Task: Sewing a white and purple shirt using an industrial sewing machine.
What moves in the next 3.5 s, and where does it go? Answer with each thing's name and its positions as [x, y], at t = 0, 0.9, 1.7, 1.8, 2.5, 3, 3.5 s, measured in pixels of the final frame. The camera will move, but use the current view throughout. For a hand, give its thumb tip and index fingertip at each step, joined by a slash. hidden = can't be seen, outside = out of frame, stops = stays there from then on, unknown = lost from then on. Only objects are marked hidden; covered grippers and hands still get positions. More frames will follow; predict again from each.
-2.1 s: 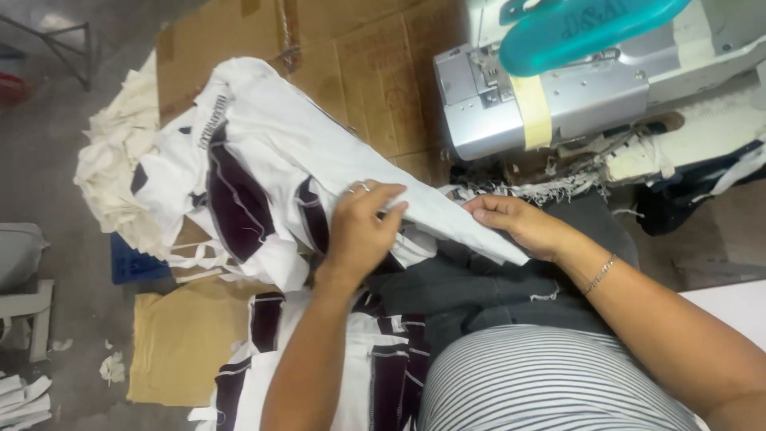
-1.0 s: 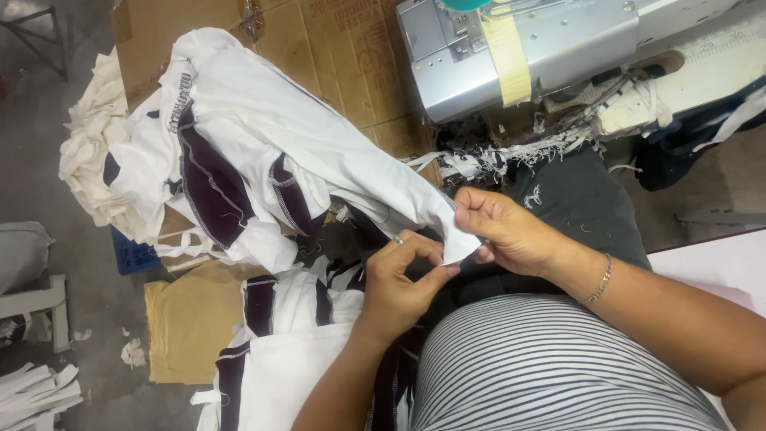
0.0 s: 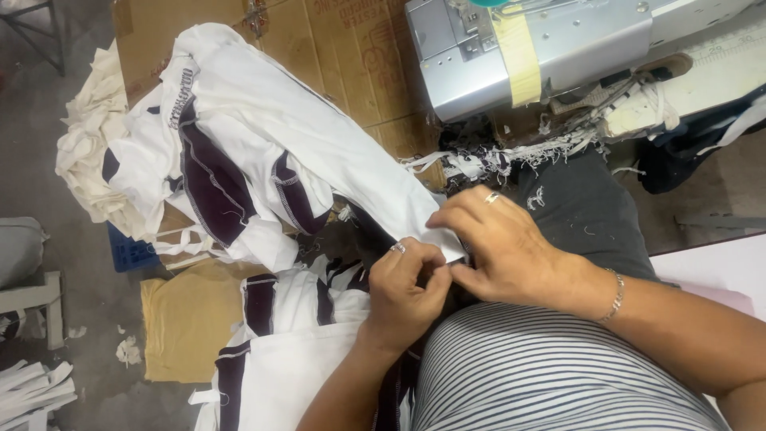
white and purple number 88 shirt: [257, 138] [253, 145] [265, 135] [258, 139] [259, 134] [266, 168] [333, 200]
left hand: [441, 257]/[438, 266] [265, 184]/[282, 167] [455, 249]/[442, 229] [452, 241]/[440, 226] [411, 236]/[420, 244] [412, 305]/[425, 292] [452, 355]/[462, 350]
right hand: [443, 259]/[437, 227] [461, 284]/[460, 287] [451, 247]/[465, 255] [451, 254]/[466, 260] [457, 245]/[467, 234] [503, 263]/[489, 260] [516, 330]/[490, 339]

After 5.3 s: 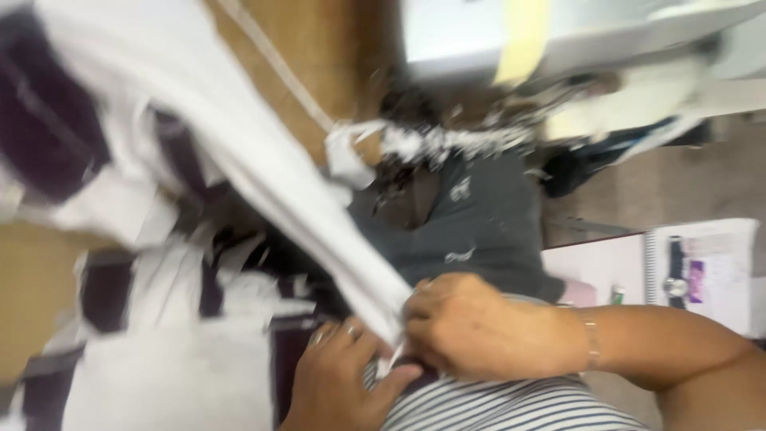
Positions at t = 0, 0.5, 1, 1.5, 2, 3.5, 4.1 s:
white and purple number 88 shirt: [180, 114] [90, 59] outside outside outside outside outside
right hand: [403, 351]/[426, 343] [371, 291]/[398, 282] [436, 178]/[415, 154] [555, 76]/[552, 79] [568, 30]/[558, 33] [517, 53]/[518, 44] [488, 73]/[491, 68]

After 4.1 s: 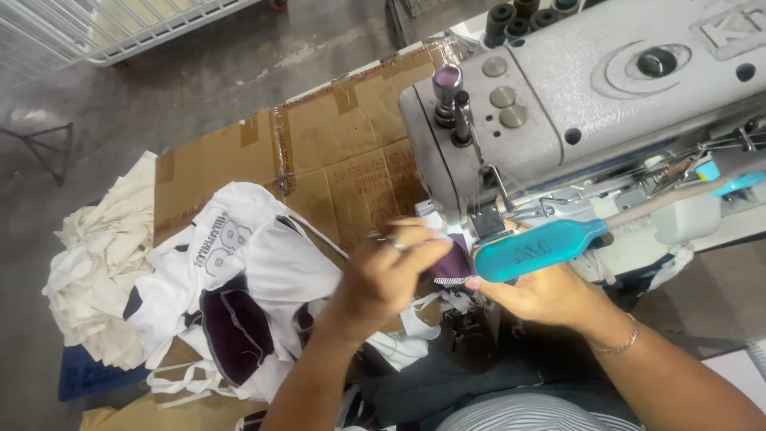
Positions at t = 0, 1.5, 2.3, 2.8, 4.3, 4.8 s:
white and purple number 88 shirt: [257, 281] [252, 301] [252, 292] [255, 289] [267, 290] [264, 287]
left hand: [444, 248]/[450, 244] [438, 267]/[433, 270] [439, 276]/[440, 255] [465, 289]/[456, 285] [455, 298]/[450, 281] [462, 298]/[453, 286]
right hand: [473, 279]/[474, 274] [475, 262]/[458, 254] [457, 311]/[470, 312] [468, 309]/[480, 311] [468, 311]/[479, 312] [466, 311]/[472, 311]

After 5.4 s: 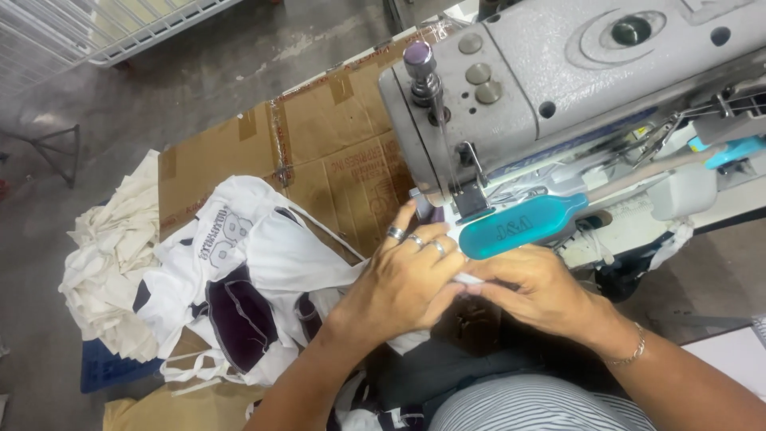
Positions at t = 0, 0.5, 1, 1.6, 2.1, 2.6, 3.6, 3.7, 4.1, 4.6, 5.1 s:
left hand: [469, 284]/[458, 262] [451, 272]/[455, 244] [436, 270]/[440, 238] [439, 272]/[438, 234] [435, 259]/[436, 229] [424, 231]/[435, 217] [419, 302]/[433, 302] [419, 300]/[434, 301] [431, 302]/[435, 299] [446, 289]/[450, 290] [422, 273]/[422, 272]
right hand: [466, 287]/[463, 279] [480, 262]/[475, 263] [467, 259]/[469, 261] [463, 257]/[463, 252] [464, 246]/[462, 241] [464, 233]/[462, 234] [464, 285]/[464, 277] [466, 284]/[466, 276] [473, 281]/[464, 267] [459, 308]/[453, 273] [459, 306]/[450, 256]

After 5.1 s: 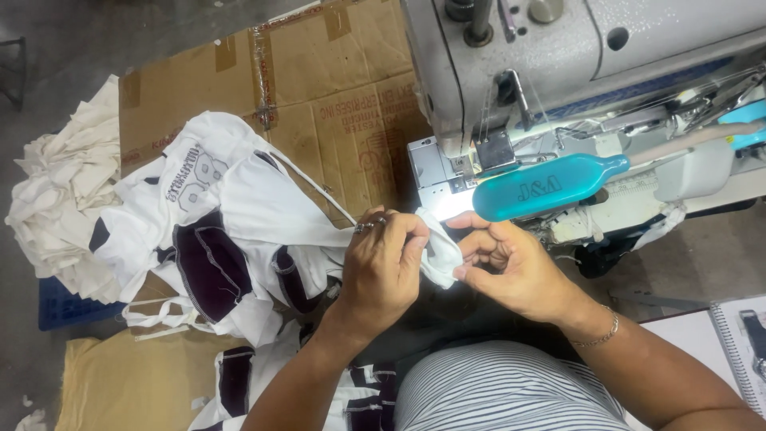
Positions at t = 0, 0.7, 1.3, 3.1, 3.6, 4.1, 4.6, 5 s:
white and purple number 88 shirt: [242, 233] [206, 256] [217, 248] [172, 185] [234, 193] [236, 184] [240, 195] [236, 202]
left hand: [424, 234]/[423, 234] [165, 258]/[161, 244] [164, 296]/[176, 296] [68, 60]/[74, 84] [354, 258]/[350, 252] [341, 223]/[339, 199] [417, 271]/[416, 259] [433, 280]/[425, 268]
right hand: [455, 274]/[451, 221] [458, 280]/[444, 250] [413, 326]/[382, 309] [364, 262]/[349, 261] [412, 281]/[404, 287] [417, 261]/[415, 254] [441, 268]/[442, 236] [452, 270]/[457, 241]

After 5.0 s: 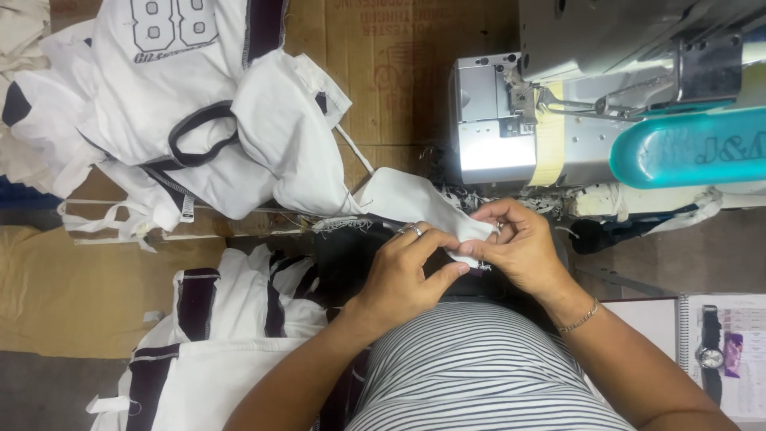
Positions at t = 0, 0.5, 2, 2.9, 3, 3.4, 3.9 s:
white and purple number 88 shirt: [227, 105] [235, 104] [228, 107] [266, 145] [268, 146] stops
left hand: [462, 264]/[456, 249] [481, 276]/[453, 243] [442, 249]/[442, 250] [406, 344]/[427, 348] [408, 349]/[433, 341] [409, 367]/[442, 319] [426, 341]/[414, 355]
right hand: [469, 250]/[481, 218] [451, 253]/[462, 217] [457, 254]/[457, 211] [477, 346]/[471, 340] [474, 353]/[465, 343] [476, 355]/[455, 354] [462, 339]/[471, 340]

